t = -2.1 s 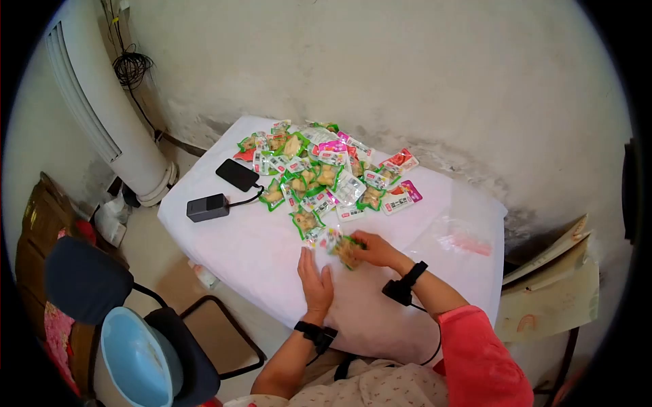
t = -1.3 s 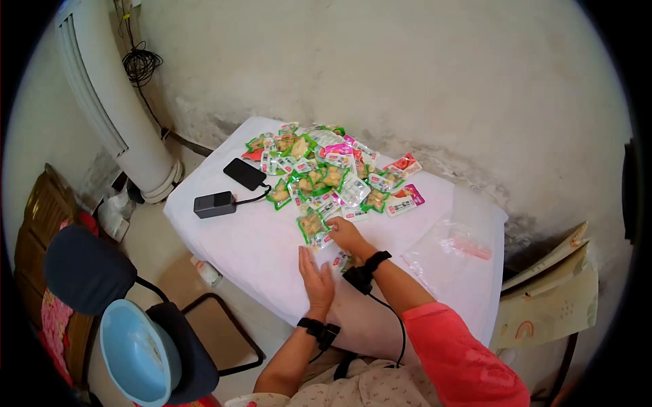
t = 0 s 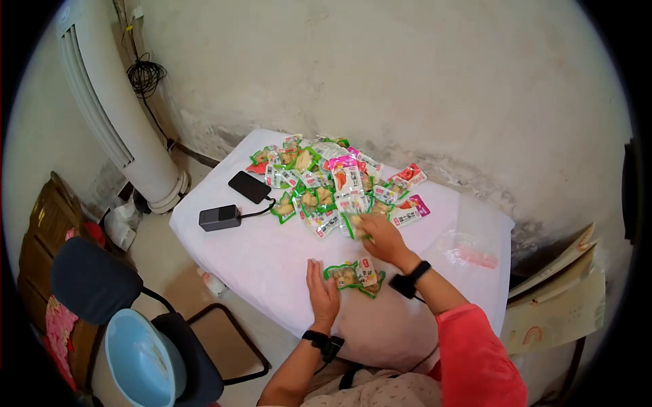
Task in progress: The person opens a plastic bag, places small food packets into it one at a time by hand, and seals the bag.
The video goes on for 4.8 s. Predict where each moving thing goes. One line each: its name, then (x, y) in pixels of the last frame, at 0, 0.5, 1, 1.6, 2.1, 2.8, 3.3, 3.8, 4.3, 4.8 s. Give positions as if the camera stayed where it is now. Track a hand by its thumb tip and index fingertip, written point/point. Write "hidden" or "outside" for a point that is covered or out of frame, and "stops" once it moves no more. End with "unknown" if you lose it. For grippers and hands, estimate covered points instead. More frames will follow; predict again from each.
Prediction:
green snack packet: (383, 201) (383, 201) (383, 201) (383, 201) (383, 201) (383, 201) (381, 206) (366, 250) (388, 241) (388, 241)
green snack packet: (354, 218) (351, 273) stops
green snack packet: (323, 192) (323, 192) (323, 192) (324, 193) (322, 185) (373, 253) (373, 253) (373, 253) hidden hidden
left hand: (331, 277)/(317, 261) (334, 277)/(326, 261) (336, 276)/(329, 261) stops
right hand: (365, 236)/(359, 224) (331, 233)/(324, 215) (334, 214)/(327, 196) (328, 204)/(326, 203) (327, 202)/(321, 195) (380, 235)/(381, 223) (383, 222)/(385, 206) (360, 250)/(360, 234) (321, 218)/(319, 210) (324, 218)/(321, 210)

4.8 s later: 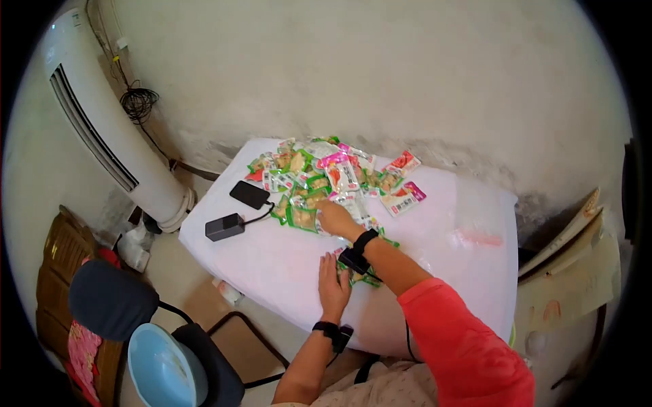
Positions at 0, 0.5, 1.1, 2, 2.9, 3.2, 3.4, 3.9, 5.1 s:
clear plastic zip bag: (442, 246) (442, 246) (442, 246) (434, 271) (425, 275) (427, 275) (432, 275) (433, 274) (433, 269)
green snack packet: (305, 217) (389, 276) (435, 314) (474, 308) (482, 314) (482, 314) (482, 314) (482, 314) (462, 331)
green snack packet: (351, 264) (351, 264) (331, 257) (338, 260) stops
left hand: (344, 269)/(333, 254) (346, 269)/(336, 253) (365, 258)/(364, 239) (420, 305)/(422, 300) (418, 309)/(417, 307) (415, 308)/(413, 307) (418, 307)/(418, 305) (419, 316)/(426, 312) (422, 309)/(428, 302)
right hand: (320, 215)/(318, 207) (401, 278)/(399, 274) (449, 314)/(447, 307) (474, 309)/(480, 298) (444, 317)/(446, 309) (437, 326)/(435, 317) (435, 326)/(435, 314) (436, 325)/(445, 308) (472, 328)/(472, 324)

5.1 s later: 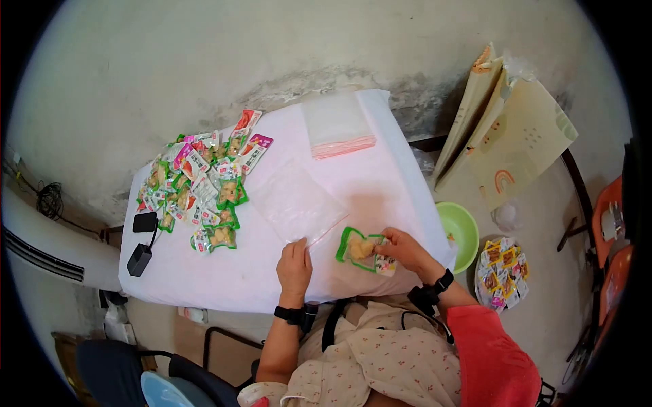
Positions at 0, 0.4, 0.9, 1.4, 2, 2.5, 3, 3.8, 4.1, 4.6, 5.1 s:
clear plastic zip bag: (297, 203) (293, 205) (300, 209) (299, 211) (299, 207) (306, 200) (305, 216) (300, 220) (301, 217) (299, 207) (304, 205)
green snack packet: (366, 251) (330, 235) (332, 246) (320, 223) (321, 223) (323, 214) (322, 231) (313, 215) (312, 214) (306, 195) (313, 189)
left hand: (305, 247)/(304, 238) (306, 248)/(306, 240) (303, 248)/(302, 240) (309, 250)/(310, 246) (334, 262)/(331, 244) (330, 242)/(322, 221) (327, 271)/(315, 249) (332, 265)/(323, 244) (331, 253)/(327, 232) (327, 231)/(320, 209) (327, 227)/(312, 205)
right hand: (374, 244)/(374, 240) (339, 231)/(336, 223) (343, 243)/(339, 232) (339, 232)/(337, 224) (343, 225)/(342, 218) (346, 226)/(345, 221) (344, 253)/(342, 243) (332, 240)/(330, 227) (336, 238)/(330, 229) stops

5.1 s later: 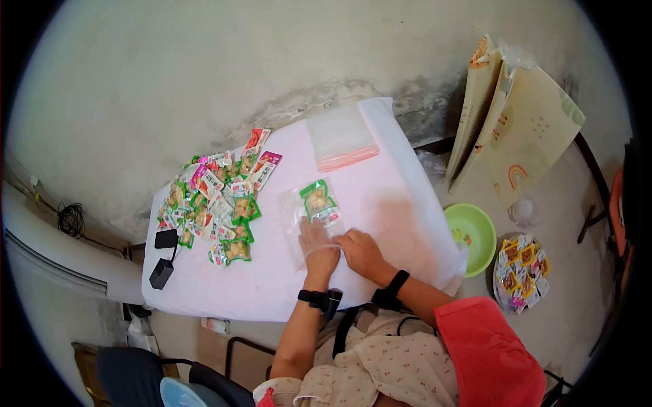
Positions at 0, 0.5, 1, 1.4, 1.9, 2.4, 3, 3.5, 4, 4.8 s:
clear plastic zip bag: (311, 218) (314, 215) (313, 217) (312, 215) (313, 215) (316, 216) (316, 219) (315, 218) (316, 219) (330, 222)
green snack packet: (243, 202) (243, 202) (243, 202) (241, 197) (231, 214) (307, 284) (309, 269) (311, 266) (310, 241) (330, 246)
left hand: (335, 237)/(320, 217) (334, 232)/(316, 211) (338, 269)/(336, 253) (250, 209)/(239, 199) (230, 218)/(227, 209) (291, 282)/(301, 274) (296, 281)/(304, 273) (309, 282)/(313, 274) (310, 256)/(312, 252) (327, 267)/(319, 262)
right hand: (344, 246)/(337, 239) (345, 245)/(336, 236) (347, 245)/(339, 236) (345, 246)/(339, 237) (342, 245)/(339, 238) (338, 248)/(339, 241) (339, 250)/(339, 247) (340, 251)/(338, 246) (340, 250)/(336, 245) (356, 273)/(351, 266)

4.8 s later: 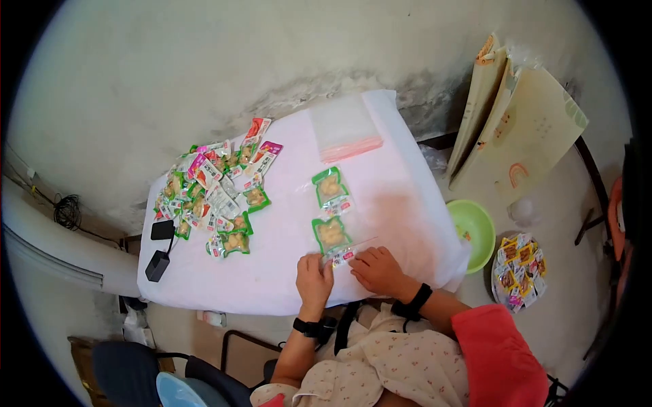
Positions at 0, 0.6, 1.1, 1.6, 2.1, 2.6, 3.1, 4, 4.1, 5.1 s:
clear plastic zip bag: (333, 214) (323, 212) (321, 213) stops
green snack packet: (333, 239) (318, 228) (309, 223) (309, 218) (303, 203) stops
green snack packet: (229, 243) (229, 243) (229, 243) (229, 243) (229, 243) (229, 243) (229, 243) (328, 277) (341, 275) (342, 235)
left hand: (328, 260)/(321, 255) (322, 259)/(320, 257) (316, 258)/(314, 257) (315, 260)/(312, 259) (314, 260)/(312, 258) (315, 259)/(313, 258) (291, 254)/(285, 244) (307, 279)/(308, 266) (321, 275)/(320, 263) (331, 243)/(330, 239)
right hand: (358, 267)/(354, 260) (336, 254)/(329, 243) (336, 258)/(330, 246) (331, 255)/(319, 242) (315, 235)/(307, 217) (320, 244)/(313, 222) (332, 265)/(325, 249) (342, 272)/(334, 255) (349, 273)/(340, 260) (351, 238)/(350, 225)

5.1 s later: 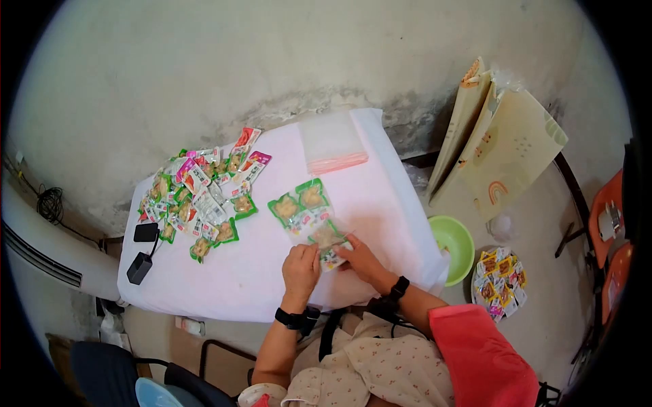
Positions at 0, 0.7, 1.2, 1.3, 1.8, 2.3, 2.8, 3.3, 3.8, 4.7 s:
green snack packet: (328, 243) (310, 226) (304, 223) (311, 210) (311, 206) (308, 203) stops
green snack packet: (241, 201) (241, 201) (241, 201) (241, 201) (241, 201) (241, 201) (241, 201) (242, 202) (275, 257) (340, 257)
left hand: (318, 250)/(317, 246) (317, 249)/(316, 245) (308, 250)/(309, 246) (309, 250)/(309, 246) (311, 251)/(311, 248) (309, 251)/(309, 247) (301, 246)/(301, 241) (250, 216)/(249, 203) (260, 268)/(262, 259) (313, 253)/(312, 250)
right hand: (337, 246)/(335, 234) (325, 246)/(323, 228) (318, 250)/(310, 239) (319, 246)/(314, 233) (318, 253)/(313, 233) (314, 241)/(312, 223) (318, 241)/(318, 219) (332, 258)/(324, 255) (340, 263)/(335, 249) (349, 254)/(344, 253)

